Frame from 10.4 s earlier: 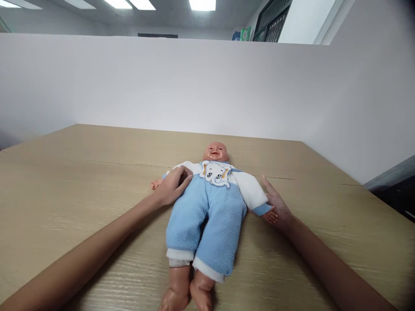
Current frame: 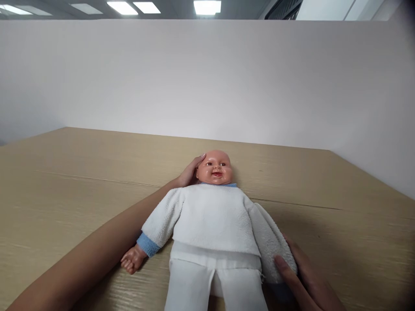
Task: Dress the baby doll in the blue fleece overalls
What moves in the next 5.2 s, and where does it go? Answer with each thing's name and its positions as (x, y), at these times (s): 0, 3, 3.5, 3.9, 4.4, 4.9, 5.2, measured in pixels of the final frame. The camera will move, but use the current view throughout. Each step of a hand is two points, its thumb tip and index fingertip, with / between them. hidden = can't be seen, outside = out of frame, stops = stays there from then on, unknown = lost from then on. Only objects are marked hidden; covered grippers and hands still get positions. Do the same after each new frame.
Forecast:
baby doll in white clothes: (216, 238) (209, 244) stops

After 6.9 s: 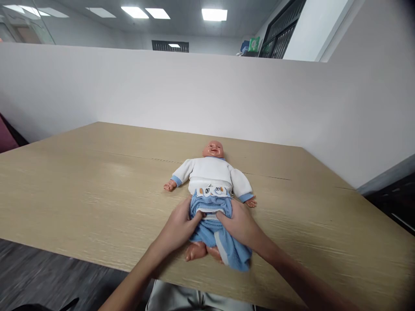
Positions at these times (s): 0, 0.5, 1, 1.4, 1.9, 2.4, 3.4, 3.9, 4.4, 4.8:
blue fleece overalls: (217, 225) (215, 244) (211, 248) (211, 243) (212, 218) (219, 221) (223, 223) (219, 220) (219, 213) (220, 213)
left hand: (202, 208)/(203, 201) (194, 232)/(197, 210) (187, 245)/(191, 229) (189, 236)/(188, 220) (186, 206)/(189, 202) (203, 196)/(203, 186) (214, 215)/(222, 213) (211, 216)/(220, 215) (205, 217)/(221, 215) (211, 210)/(220, 211)
right hand: (218, 210)/(216, 206) (214, 227)/(215, 227) (208, 239)/(201, 224) (209, 239)/(200, 220) (212, 217)/(208, 195) (231, 197)/(220, 192) (248, 226)/(230, 220) (239, 214)/(222, 216) (235, 196)/(220, 201) (245, 211)/(228, 211)

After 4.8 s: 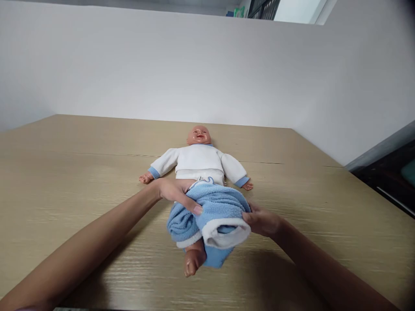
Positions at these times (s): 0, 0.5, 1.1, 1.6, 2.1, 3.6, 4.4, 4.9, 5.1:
blue fleece overalls: (211, 218) (208, 214) (217, 238) (216, 249) (216, 243) (202, 215) (202, 213) (204, 200) (204, 200)
left hand: (199, 218)/(211, 212) (205, 218)/(224, 199) (217, 230)/(224, 219) (209, 248)/(219, 209) (214, 254)/(223, 211) (185, 210)/(183, 192) (182, 189)/(185, 189) (188, 162)/(187, 164) (190, 160)/(187, 168)
right hand: (241, 214)/(220, 212) (223, 206)/(213, 197) (219, 246)/(221, 230) (231, 263)/(231, 239) (226, 255)/(231, 234) (224, 194)/(220, 189) (224, 194)/(222, 191) (224, 174)/(224, 173) (220, 170)/(219, 173)

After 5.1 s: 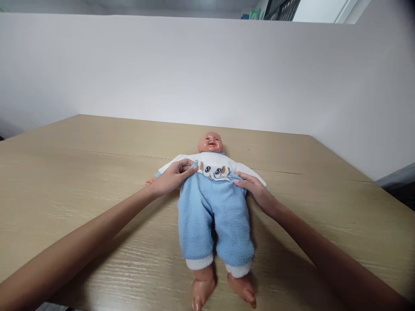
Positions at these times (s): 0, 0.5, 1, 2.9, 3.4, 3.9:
blue fleece overalls: (215, 210) (213, 211) (211, 212) (212, 212) (210, 214) (206, 216)
left hand: (202, 167)/(198, 174) (198, 169)/(194, 176) (194, 173)/(191, 179) (188, 179)/(191, 179) (180, 178)/(183, 177) (179, 166)/(178, 173)
right hand: (232, 179)/(231, 182) (229, 179)/(228, 178) (230, 177)/(228, 179) (238, 185)/(244, 193) (239, 188)/(237, 190) (241, 183)/(241, 184)

